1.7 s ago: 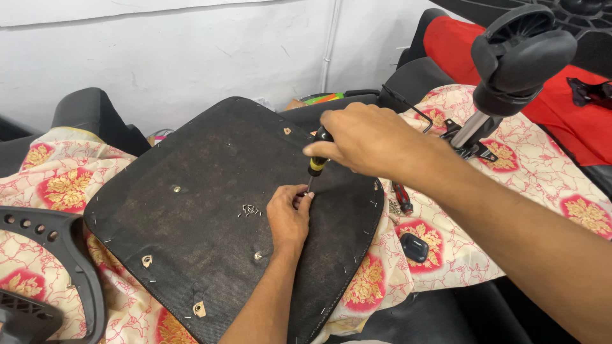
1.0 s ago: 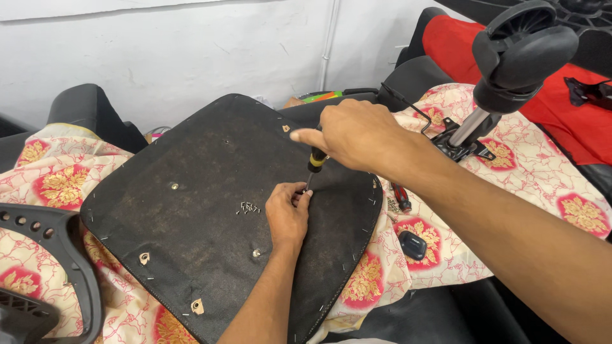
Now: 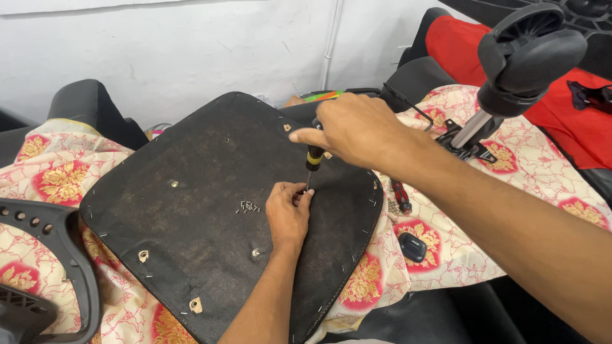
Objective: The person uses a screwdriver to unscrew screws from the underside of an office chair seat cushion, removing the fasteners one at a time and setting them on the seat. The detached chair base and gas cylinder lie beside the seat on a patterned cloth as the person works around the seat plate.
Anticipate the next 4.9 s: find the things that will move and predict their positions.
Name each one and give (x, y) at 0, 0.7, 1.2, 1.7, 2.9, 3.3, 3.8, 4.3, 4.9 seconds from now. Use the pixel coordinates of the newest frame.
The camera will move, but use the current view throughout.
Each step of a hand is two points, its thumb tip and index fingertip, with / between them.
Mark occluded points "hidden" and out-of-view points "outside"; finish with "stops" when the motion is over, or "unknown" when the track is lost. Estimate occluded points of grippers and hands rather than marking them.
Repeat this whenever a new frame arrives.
right hand: (299, 137)/(335, 139) (306, 143)/(342, 142) (297, 145)/(320, 124) (310, 143)/(342, 135) (308, 144)/(337, 138) (296, 147)/(319, 123) (307, 150)/(339, 142) (302, 140)/(347, 144) (312, 132)/(349, 144)

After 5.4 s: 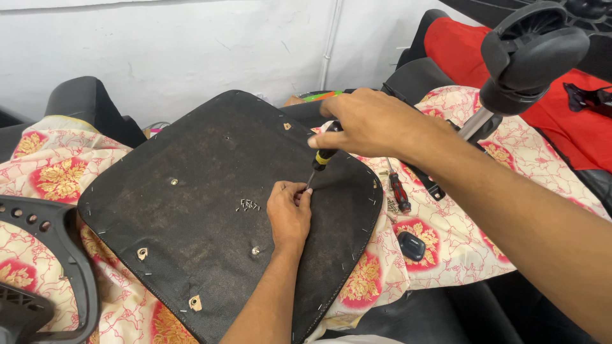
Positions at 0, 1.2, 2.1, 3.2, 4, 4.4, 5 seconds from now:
right hand: (301, 147)/(326, 127) (311, 143)/(337, 139) (311, 150)/(330, 129) (304, 154)/(326, 137) (307, 149)/(347, 147) (311, 148)/(343, 146) (318, 160)/(331, 137)

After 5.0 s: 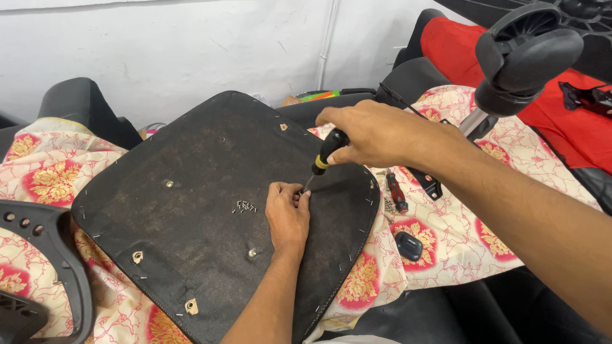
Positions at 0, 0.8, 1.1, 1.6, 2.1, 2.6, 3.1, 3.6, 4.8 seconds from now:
black and yellow screwdriver: (321, 161) (316, 169) (329, 202) (398, 220) (394, 197) (397, 201) (343, 200) (324, 205) (329, 138)
silver screw: (303, 192) (302, 192) (302, 197) (301, 192) (294, 195) (287, 198) stops
silver screw: hidden hidden hidden hidden hidden hidden (335, 215) (314, 223) (320, 238)
left hand: (307, 193)/(303, 191) (304, 193)/(302, 191) (305, 197)/(303, 191) (306, 199)/(299, 186) (311, 210)/(305, 193) (313, 212)/(308, 199) (326, 221)/(325, 205) (317, 229)/(319, 222) (319, 241)/(320, 233)
right hand: (316, 160)/(329, 137) (306, 172)/(326, 144) (330, 214)/(354, 211) (390, 232)/(399, 237) (395, 214)/(399, 205) (392, 214)/(399, 211) (340, 219)/(345, 225) (320, 224)/(335, 232) (317, 157)/(352, 157)

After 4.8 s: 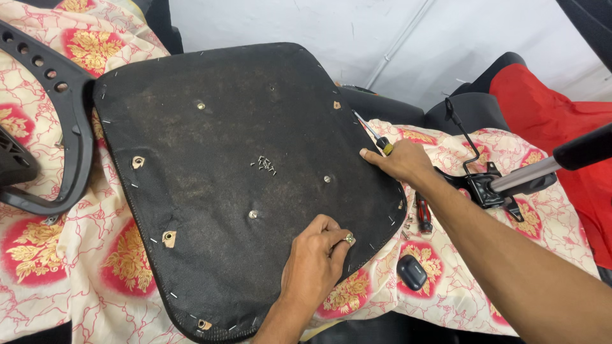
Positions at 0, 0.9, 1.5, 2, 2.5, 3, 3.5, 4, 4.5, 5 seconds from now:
black and yellow screwdriver: (382, 143) (401, 169) (384, 148) (291, 113) (300, 119) (386, 146) (401, 186) (396, 190) (392, 207) (392, 207)
black chair seat cushion: (244, 177) (267, 181) (272, 183) (272, 183) (272, 183) (272, 183) (275, 188) (272, 185) (255, 186) (241, 178)
silver screw: (349, 239) (316, 205) (256, 164) (264, 140) (266, 141) (236, 141) (234, 140) (236, 140) (235, 134) (292, 88)
left hand: (347, 241)/(350, 234) (318, 207)/(321, 199) (260, 166)/(262, 158) (268, 146)/(275, 142) (268, 143)/(275, 135) (236, 140)/(240, 135) (233, 141)/(236, 136) (237, 140)/(238, 133) (238, 136)/(236, 132) (295, 90)/(291, 80)
right hand: (363, 156)/(395, 171) (384, 174)/(412, 195) (361, 157)/(368, 169) (266, 133)/(276, 137) (271, 138)/(285, 141) (365, 148)/(370, 166) (380, 190)/(394, 215) (378, 191)/(395, 217) (373, 207)/(399, 224) (374, 208)/(399, 222)

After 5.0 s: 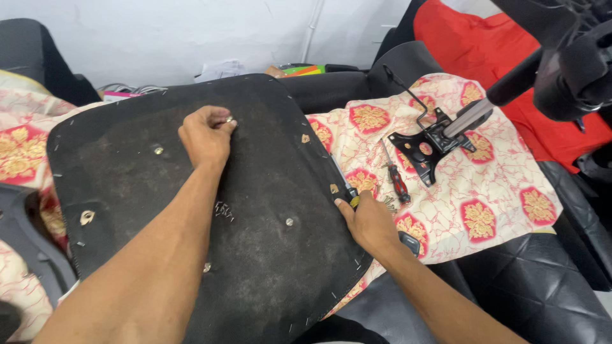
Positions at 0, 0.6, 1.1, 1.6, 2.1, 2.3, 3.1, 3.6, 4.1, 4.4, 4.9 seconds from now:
black and yellow screwdriver: (353, 196) (315, 195) (290, 190) (291, 188) (292, 176) (293, 141) (262, 71) (242, 73) stops
silver screw: (229, 119) (238, 119) (237, 120) (240, 116) (238, 118) (242, 118) (234, 118) stops
left hand: (233, 121)/(226, 112) (238, 121)/(234, 114) (239, 122)/(234, 114) (239, 122)/(238, 117) (238, 122)/(236, 118) (244, 121)/(238, 118) (237, 122)/(232, 121) (236, 121)/(234, 117) stops
right hand: (339, 203)/(363, 206) (307, 207)/(328, 192) (286, 205)/(305, 193) (287, 203)/(307, 196) (292, 195)/(305, 177) (294, 149)/(307, 133) (265, 51)/(263, 26) (244, 53)/(237, 29) (239, 56)/(229, 32) stops

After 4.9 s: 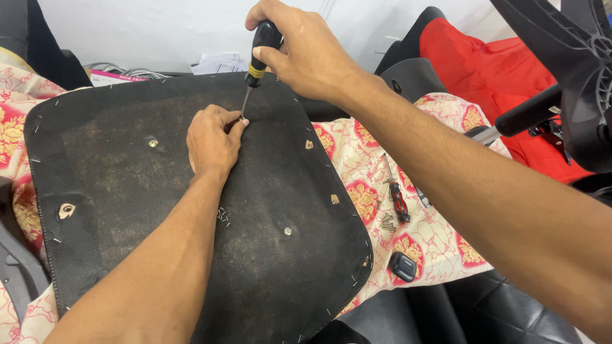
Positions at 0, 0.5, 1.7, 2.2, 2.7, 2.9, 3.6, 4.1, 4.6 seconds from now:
black and yellow screwdriver: (255, 73) (257, 78) (256, 81) (256, 80) (252, 84) (254, 82) (259, 81) (258, 87) (266, 84)
right hand: (259, 51)/(254, 23) (256, 56)/(274, 47) (236, 61)/(274, 47) (240, 44)/(277, 46) (242, 52)/(289, 62) (237, 58)/(269, 45) (252, 60)/(280, 50) (251, 42)/(290, 60) (252, 60)/(293, 61)

